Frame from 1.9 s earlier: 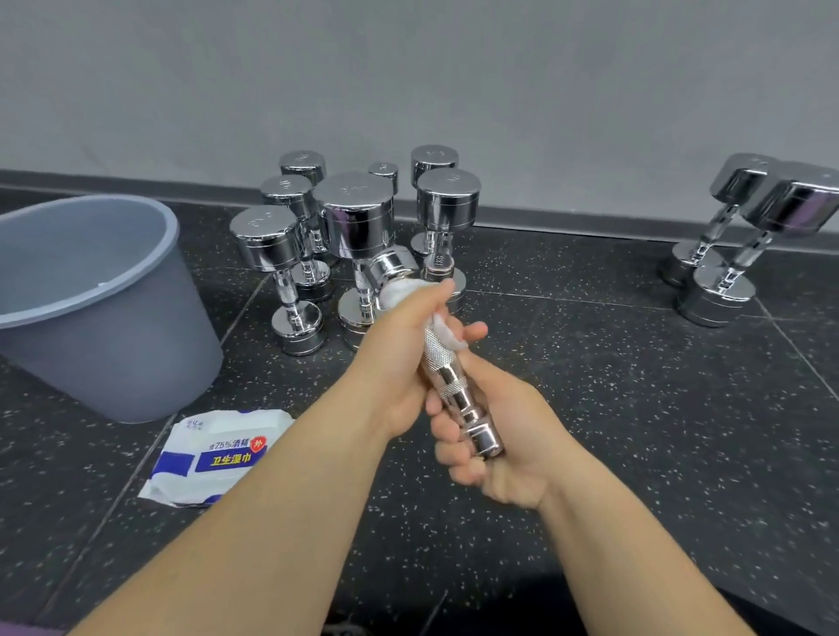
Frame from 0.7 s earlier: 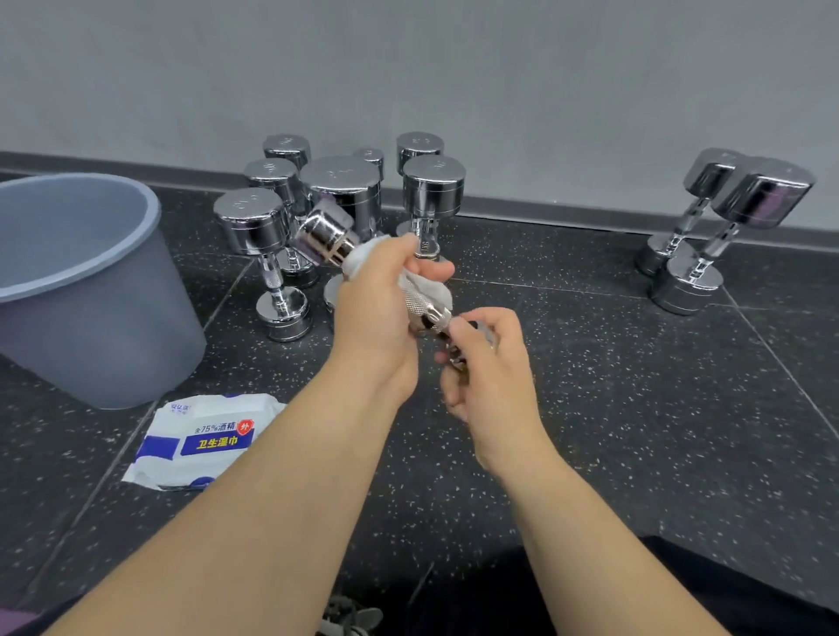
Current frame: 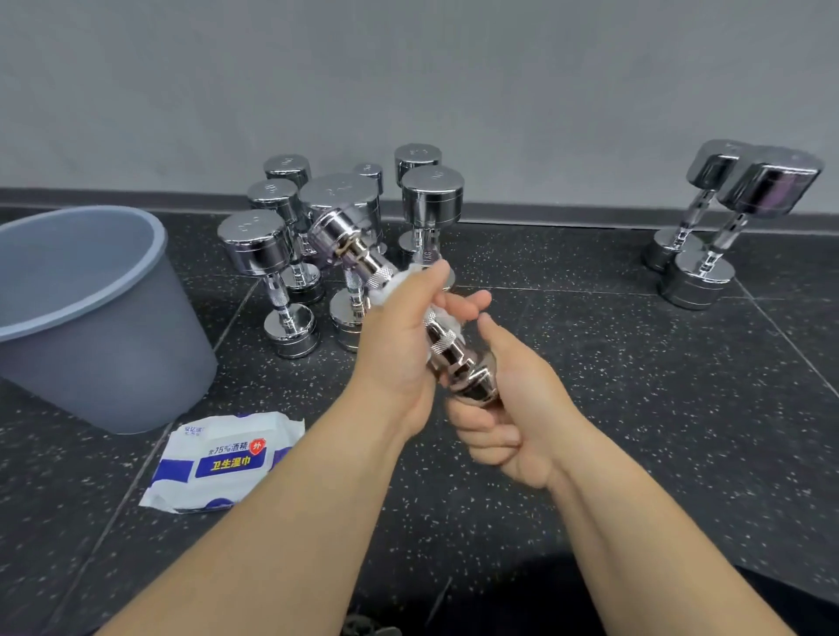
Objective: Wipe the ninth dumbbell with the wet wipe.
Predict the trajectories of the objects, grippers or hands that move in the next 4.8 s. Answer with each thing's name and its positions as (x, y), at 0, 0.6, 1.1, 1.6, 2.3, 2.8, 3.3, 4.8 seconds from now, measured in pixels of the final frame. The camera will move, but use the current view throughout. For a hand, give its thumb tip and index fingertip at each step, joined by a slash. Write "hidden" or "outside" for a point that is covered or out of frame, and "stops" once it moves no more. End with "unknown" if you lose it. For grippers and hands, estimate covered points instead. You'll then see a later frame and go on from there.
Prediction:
small chrome dumbbell: (406, 308) (485, 301) (445, 311) (521, 346) (528, 346) (587, 320) (573, 317) (555, 311)
white wet wipe: (400, 290) (491, 305) (449, 324) (503, 382) (493, 385) (487, 343) (493, 346) (488, 318)
left hand: (448, 266)/(457, 298) (543, 305)/(552, 323) (493, 322)/(483, 350) (540, 414)/(531, 439) (538, 416)/(520, 426) (533, 323)/(531, 328) (478, 291)/(501, 332) (452, 274)/(468, 304)
right hand: (477, 316)/(461, 382) (495, 337)/(489, 372) (479, 359)/(465, 371) (504, 275)/(511, 300) (533, 263)/(542, 283) (628, 256)/(633, 279) (629, 253)/(621, 283) (610, 237)/(600, 265)

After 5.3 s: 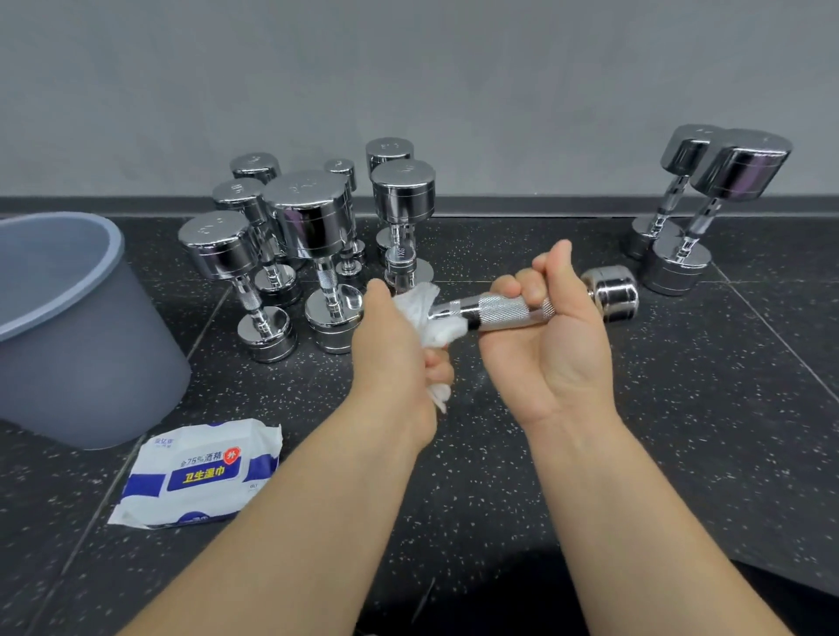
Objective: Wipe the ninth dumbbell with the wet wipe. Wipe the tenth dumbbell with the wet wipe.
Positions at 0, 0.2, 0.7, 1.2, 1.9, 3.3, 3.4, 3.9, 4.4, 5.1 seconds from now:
small chrome dumbbell: (503, 311) (486, 321) (498, 314) (517, 327) (502, 317) (462, 287) (454, 291) (444, 294) (445, 283) (445, 283)
large chrome 9 kg dumbbell: (703, 220) (703, 220) (703, 220) (703, 220) (703, 220) (703, 220) (703, 220) (703, 220) (703, 220) (715, 208)
white wet wipe: (429, 321) (406, 304) (423, 324) (457, 321) (453, 366) (431, 325) (432, 328) (431, 342) (582, 291) (703, 194)
left hand: (390, 282)/(439, 297) (374, 288)/(395, 293) (391, 288)/(430, 296) (438, 294)/(465, 292) (418, 332)/(443, 341) (424, 303)/(428, 312) (424, 307)/(432, 317) (417, 321)/(423, 331) (569, 277)/(571, 282) (721, 146)/(730, 168)
right hand: (555, 236)/(547, 265) (538, 248)/(528, 280) (533, 234)/(519, 261) (568, 238)/(555, 265) (504, 241)/(506, 272) (443, 266)/(449, 274) (435, 269)/(441, 279) (436, 315)/(432, 296) (633, 254)/(639, 244) (764, 139)/(741, 163)

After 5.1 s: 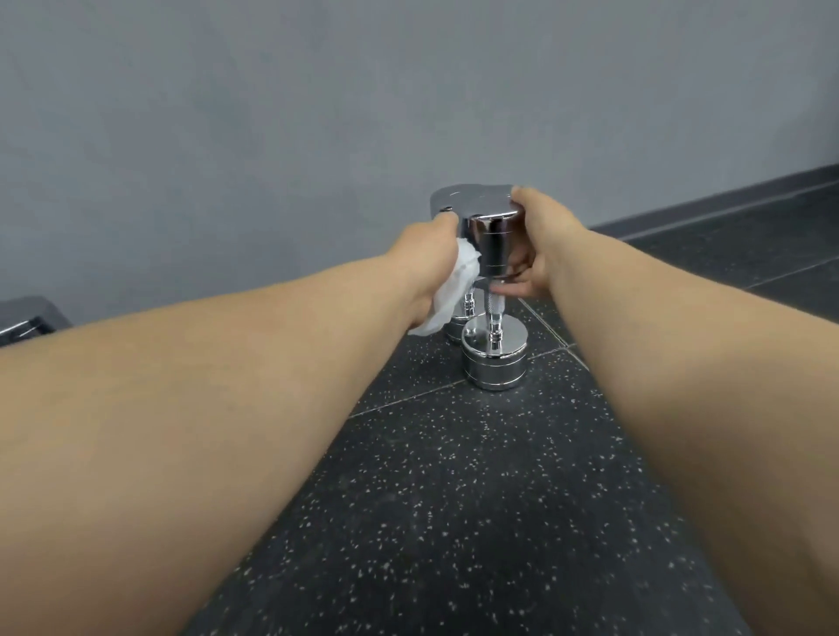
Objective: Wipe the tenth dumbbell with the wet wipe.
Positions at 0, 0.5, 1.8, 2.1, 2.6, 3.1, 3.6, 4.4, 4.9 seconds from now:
large chrome 9 kg dumbbell: (494, 286) (505, 313) hidden hidden hidden hidden hidden hidden hidden
white wet wipe: (451, 286) (467, 361) hidden hidden hidden hidden hidden hidden hidden
left hand: (447, 220)/(465, 248) (493, 240)/(517, 300) unknown
right hand: (504, 197)/(492, 230) (519, 272)/(501, 288) outside unknown

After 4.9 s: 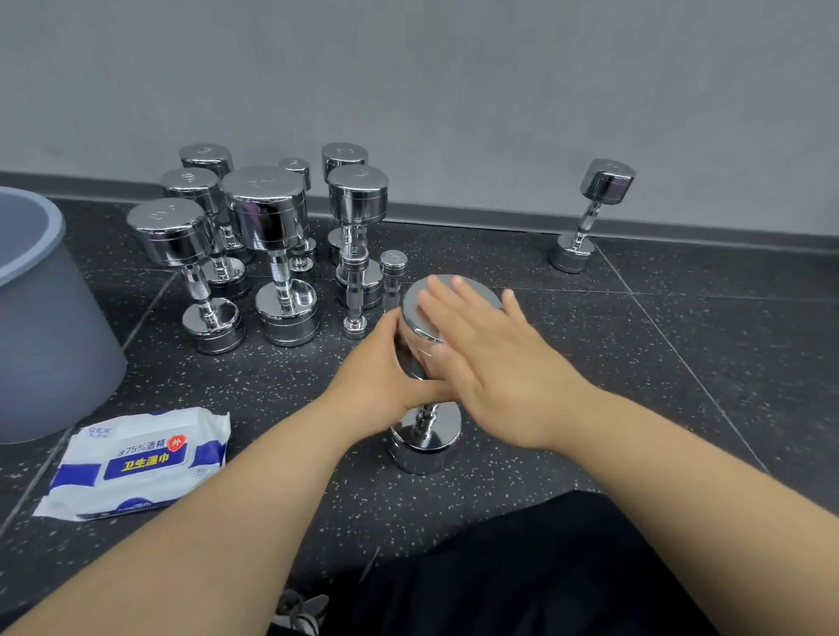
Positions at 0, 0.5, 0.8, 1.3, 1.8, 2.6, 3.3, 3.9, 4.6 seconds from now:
white wet wipe: hidden (492, 297) (488, 292) (482, 285) hidden hidden (398, 297) (396, 300) (404, 357)
left hand: (465, 391)/(432, 320) (470, 393)/(431, 319) (463, 392)/(433, 326) (396, 337)/(422, 338) (337, 314)/(355, 316) (317, 314)/(340, 307) (398, 293)/(398, 329) (404, 312)/(427, 313) (409, 358)/(409, 344)
right hand: (443, 335)/(428, 284) (501, 281)/(485, 273) (508, 283)/(465, 297) (494, 219)/(446, 275) (372, 248)/(418, 307) (346, 295)/(382, 339) (467, 240)/(456, 250) (501, 270)/(459, 272) (515, 309)/(476, 301)

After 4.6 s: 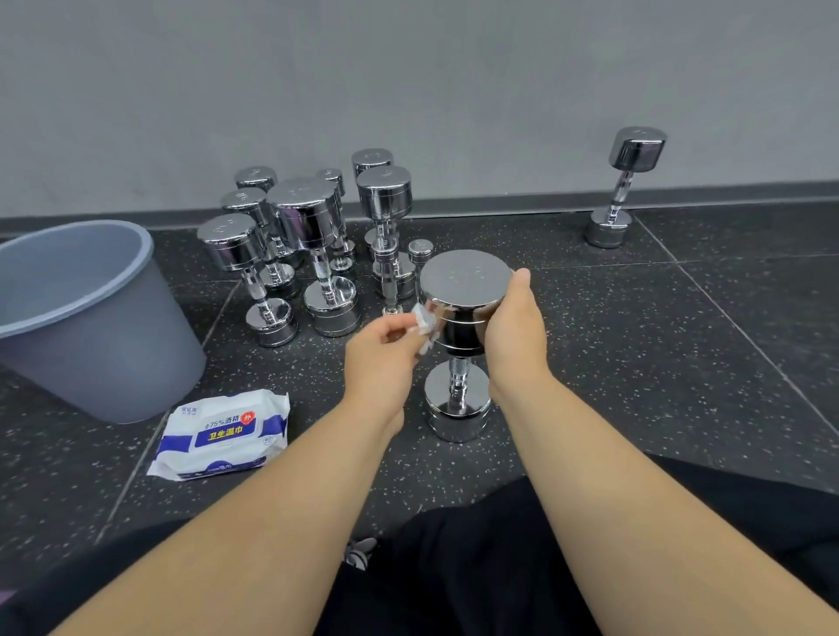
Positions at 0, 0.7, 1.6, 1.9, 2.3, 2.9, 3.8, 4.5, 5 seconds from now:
white wet wipe: (425, 325) (449, 330) (486, 328) (460, 322) (475, 342) (517, 295) (455, 260) (519, 301) (465, 371)
left hand: (430, 325)/(428, 313) (447, 339)/(443, 329) (442, 342)/(422, 319) (442, 343)/(424, 321) (432, 340)/(423, 322) (426, 340)/(422, 323) (379, 287)/(396, 268) (406, 291)/(425, 281) (440, 376)/(458, 368)
right hand: (522, 273)/(489, 271) (444, 348)/(437, 337) (483, 339)/(499, 320) (466, 332)/(479, 316) (486, 341)/(489, 324) (503, 302)/(508, 309) (464, 188)/(428, 260) (522, 283)/(487, 286) (478, 376)/(468, 359)

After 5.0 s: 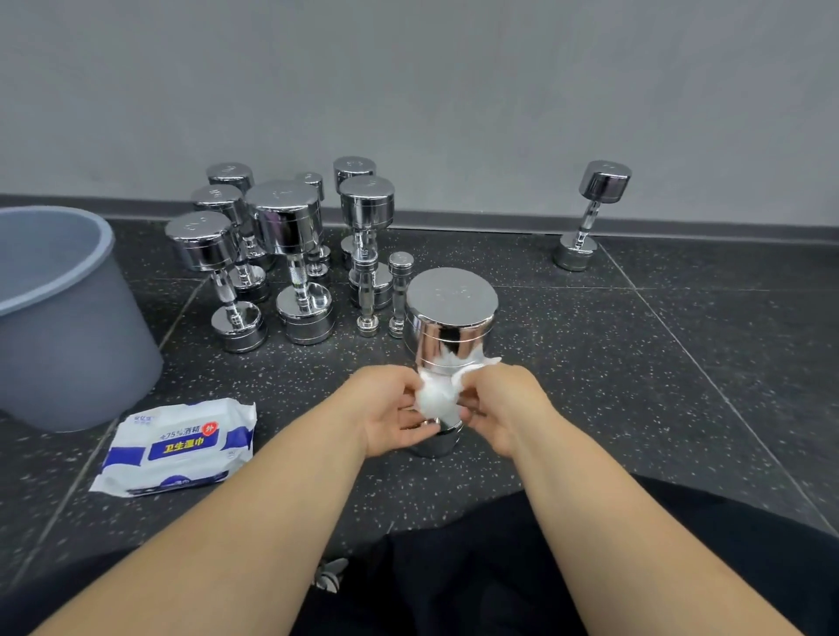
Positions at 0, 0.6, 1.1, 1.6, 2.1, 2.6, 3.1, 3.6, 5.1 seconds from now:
large chrome 9 kg dumbbell: (443, 363) (440, 359) (440, 350) (438, 360) (438, 361) (439, 369) (447, 370) (446, 364) (472, 347)
white wet wipe: (446, 388) hidden hidden (458, 286) (411, 286) (415, 288) (472, 280) (446, 270) (515, 261)
left hand: (421, 392)/(438, 385) (407, 313)/(424, 310) (431, 238)/(455, 243) (406, 285)/(425, 269) (401, 290)/(436, 291) (392, 291)/(412, 289) (406, 293)/(435, 308) (382, 293)/(415, 302) (468, 355)/(453, 284)
right hand: (459, 394)/(449, 376) (489, 293)/(475, 294) (501, 256)/(470, 253) (481, 292)/(447, 275) (433, 301)/(422, 277) (448, 315)/(413, 294) (491, 287)/(474, 279) (449, 264)/(448, 277) (534, 269)/(513, 265)

